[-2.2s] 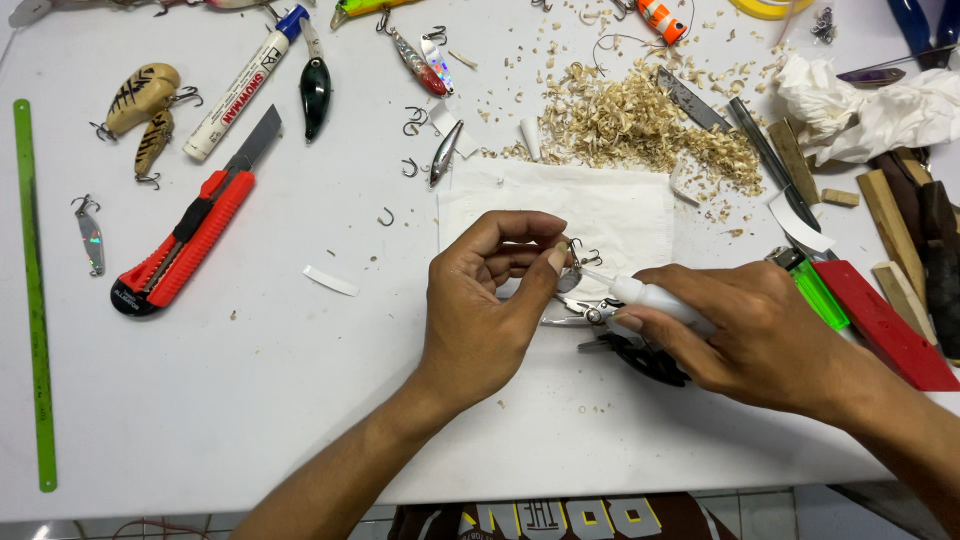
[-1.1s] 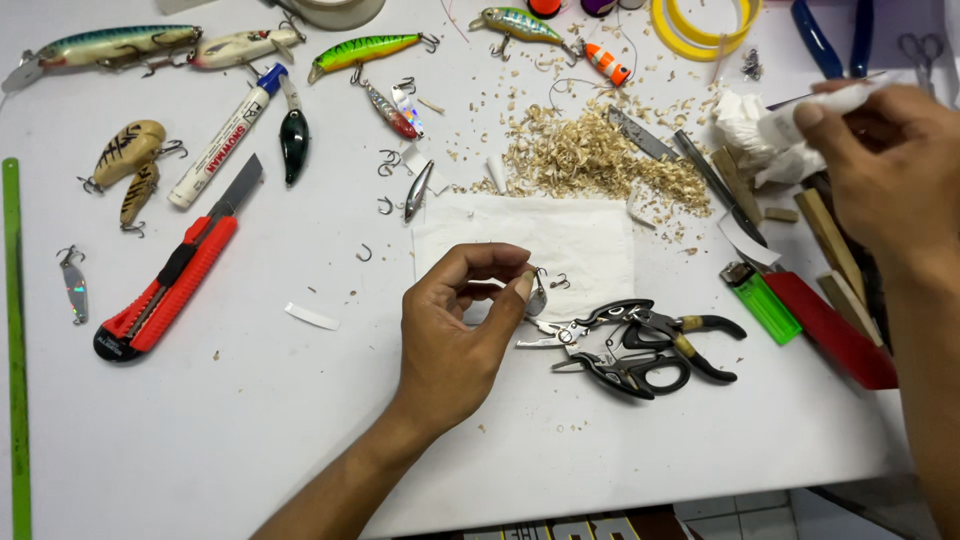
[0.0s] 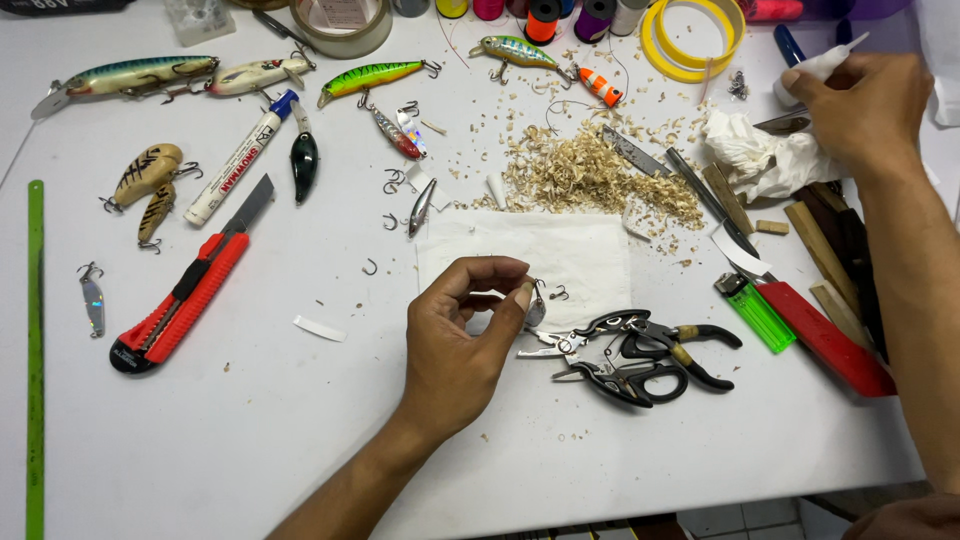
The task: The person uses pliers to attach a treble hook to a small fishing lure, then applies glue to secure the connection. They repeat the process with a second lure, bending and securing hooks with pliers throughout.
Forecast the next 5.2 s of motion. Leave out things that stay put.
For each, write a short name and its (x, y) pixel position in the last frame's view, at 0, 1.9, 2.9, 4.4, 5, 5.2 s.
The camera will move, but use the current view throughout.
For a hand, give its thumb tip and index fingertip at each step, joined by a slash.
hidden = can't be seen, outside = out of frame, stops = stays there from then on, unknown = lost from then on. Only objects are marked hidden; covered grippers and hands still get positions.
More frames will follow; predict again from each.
silver foil lure with treble hook: (534, 307) (524, 302) (542, 306) (631, 265) (663, 261) (657, 265)
right hand: (786, 74)/(804, 85) (709, 51)/(667, 0) (549, 326)/(542, 303) (635, 273)/(635, 258) (672, 269)/(673, 245) (668, 279)/(675, 253)

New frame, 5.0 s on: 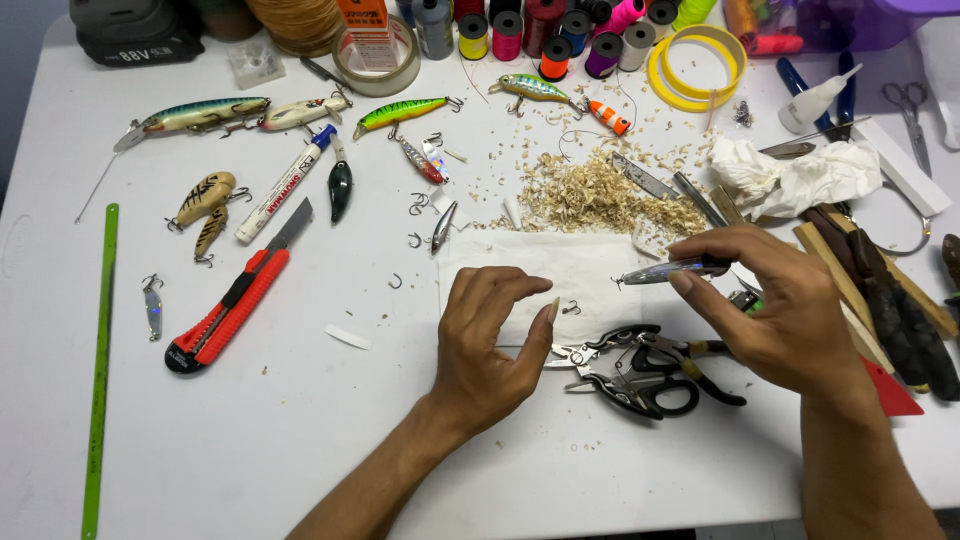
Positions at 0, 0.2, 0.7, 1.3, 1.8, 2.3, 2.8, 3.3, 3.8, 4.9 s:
silver foil lure with treble hook: (669, 272) (663, 275) (657, 283) (648, 300) (644, 310) (647, 307) (633, 277) (552, 313) (566, 333) (583, 333)
cutting pliers with black and tan handles: (686, 357) (686, 357) (686, 357) (686, 357) (686, 357) (686, 357) (686, 357) (686, 357) (683, 351) (727, 360)
left hand: (549, 305)/(546, 285) (547, 305)/(546, 287) (557, 315)/(548, 292) (581, 340)/(574, 283) (581, 345)/(578, 316) (578, 341)/(565, 285) (602, 348)/(592, 336) (557, 302)/(564, 317) (575, 322)/(571, 350) (578, 333)/(577, 362)
right hand: (678, 278)/(679, 256) (675, 288)/(680, 264) (678, 296)/(685, 269) (667, 313)/(673, 284) (664, 325)/(673, 291) (665, 324)/(678, 289) (640, 294)/(653, 277) (581, 345)/(581, 322) (692, 400)/(688, 336) (690, 363)/(728, 376)

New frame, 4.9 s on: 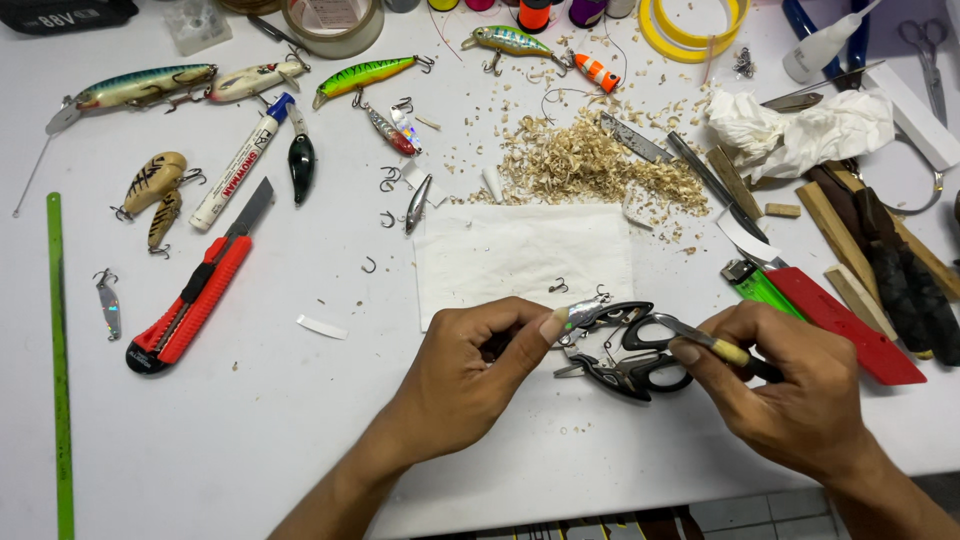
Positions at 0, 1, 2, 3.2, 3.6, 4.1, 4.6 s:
silver foil lure with treble hook: (562, 321) (563, 332) (566, 331) (564, 338) (566, 337) (574, 331) (531, 358)
cutting pliers with black and tan handles: (720, 348) (677, 348) (672, 348) (660, 368) (668, 362) (663, 355) (667, 341)
left hand: (556, 323)/(558, 352) (555, 325)/(564, 362) (557, 328)/(566, 360) (550, 320)/(564, 373) (552, 323)/(567, 367) (566, 339)/(571, 362) (537, 329)/(501, 383)
right hand: (680, 345)/(721, 358) (656, 359)/(659, 404) (651, 354)/(679, 392) (655, 368)/(649, 437) (651, 363)/(662, 419) (644, 362)/(680, 398) (655, 361)/(681, 375)

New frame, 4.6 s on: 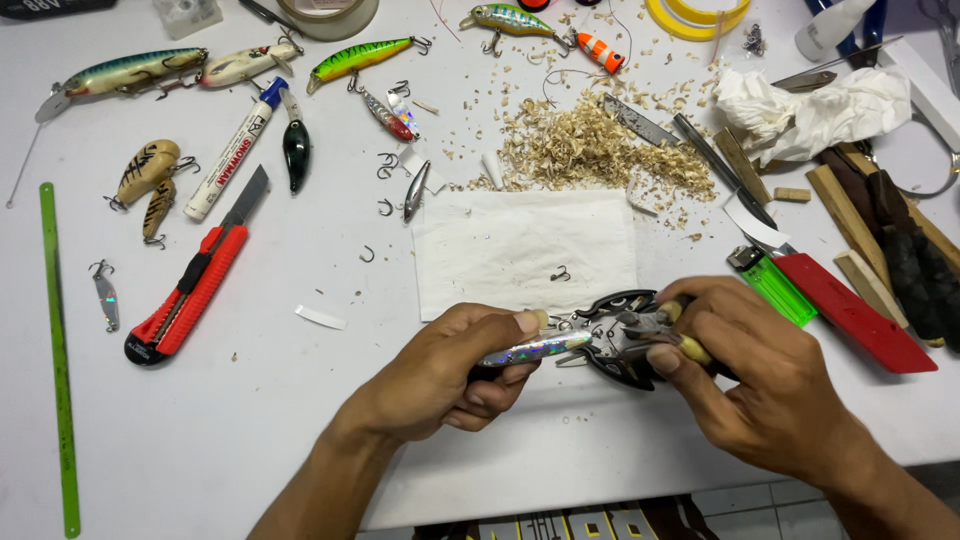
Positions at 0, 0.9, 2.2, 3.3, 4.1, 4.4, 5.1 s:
silver foil lure with treble hook: (534, 349) (536, 354) (579, 353) (557, 355) (553, 351) (564, 358) (571, 352)
cutting pliers with black and tan handles: (675, 333) (668, 348) (710, 335) (719, 314) (699, 310) (699, 313) (686, 325)
left hand: (540, 320)/(503, 375) (538, 326)/(501, 375) (558, 346)/(532, 387) (552, 323)/(573, 396) (549, 318)/(560, 388) (557, 334)/(570, 390) (562, 344)/(574, 391)
right hand: (661, 352)/(688, 366) (649, 365)/(685, 365) (692, 349)/(752, 349) (686, 324)/(750, 326) (668, 327)/(750, 333) (667, 328)/(748, 340) (659, 336)/(718, 360)

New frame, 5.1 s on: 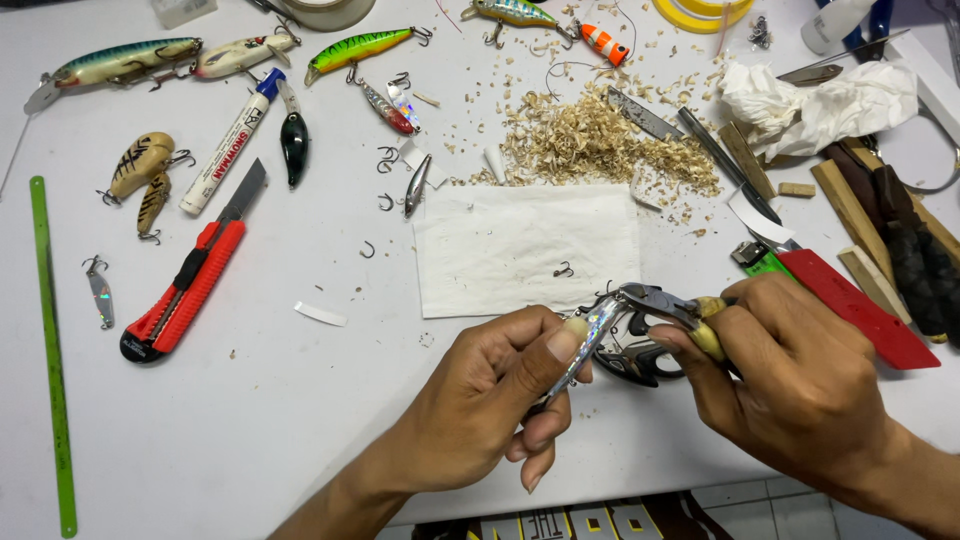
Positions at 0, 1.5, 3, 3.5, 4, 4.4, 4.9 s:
silver foil lure with treble hook: (581, 345) (591, 332) (577, 356) (573, 362) (557, 367) (555, 368) (555, 355)
cutting pliers with black and tan handles: (696, 318) (698, 320) (707, 330) (707, 330) (701, 341) stops
left hand: (572, 337)/(582, 385) (573, 346)/(572, 384) (556, 348)/(526, 393) (546, 353)/(521, 394) (539, 346)/(517, 404) (540, 346)/(519, 406) (535, 341)/(489, 395)
right hand: (668, 329)/(728, 354) (665, 336)/(738, 358) (677, 339)/(738, 331) (678, 347)/(729, 331) (679, 348)/(739, 343) (671, 353)/(745, 349) (686, 341)/(755, 353)

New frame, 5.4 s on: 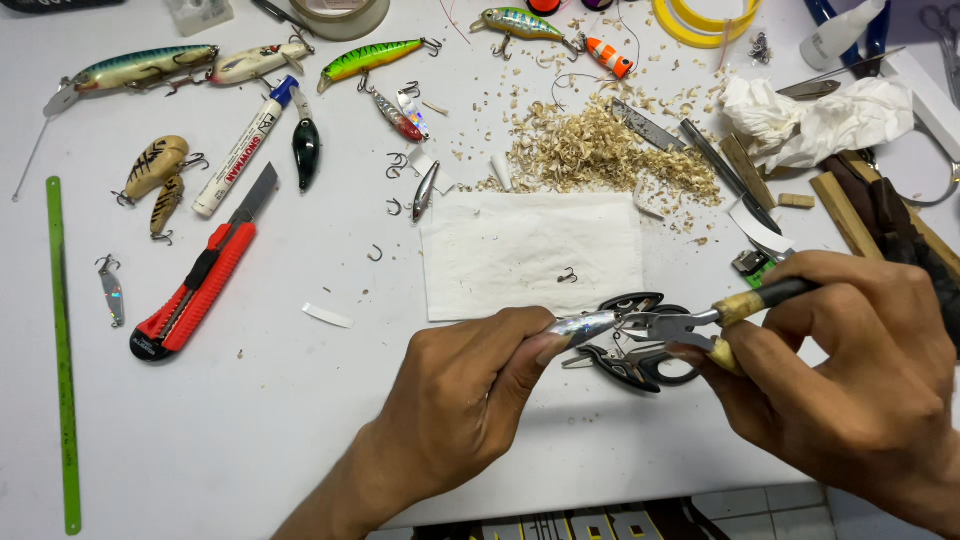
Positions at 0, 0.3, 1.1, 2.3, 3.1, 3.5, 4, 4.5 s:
silver foil lure with treble hook: (574, 328) (571, 327) (556, 319) (564, 321) (570, 323) (573, 326) (565, 340) (566, 341)
cutting pliers with black and tan handles: (713, 327) (708, 316) (678, 291) (681, 304) (638, 289) (646, 288) (664, 295) (680, 295)
left hand: (545, 344)/(553, 335) (543, 322)/(546, 313) (549, 312)/(545, 298) (547, 328)/(544, 304) (541, 322)/(549, 319) (546, 329)/(551, 326) (543, 315)/(506, 369) (546, 318)/(513, 377)
right hand: (683, 336)/(738, 338) (681, 336)/(736, 350) (665, 308)/(639, 333) (617, 359)/(625, 301) (632, 320)/(620, 337) (632, 318)/(633, 340) (639, 336)/(623, 334) (646, 336)/(635, 317)

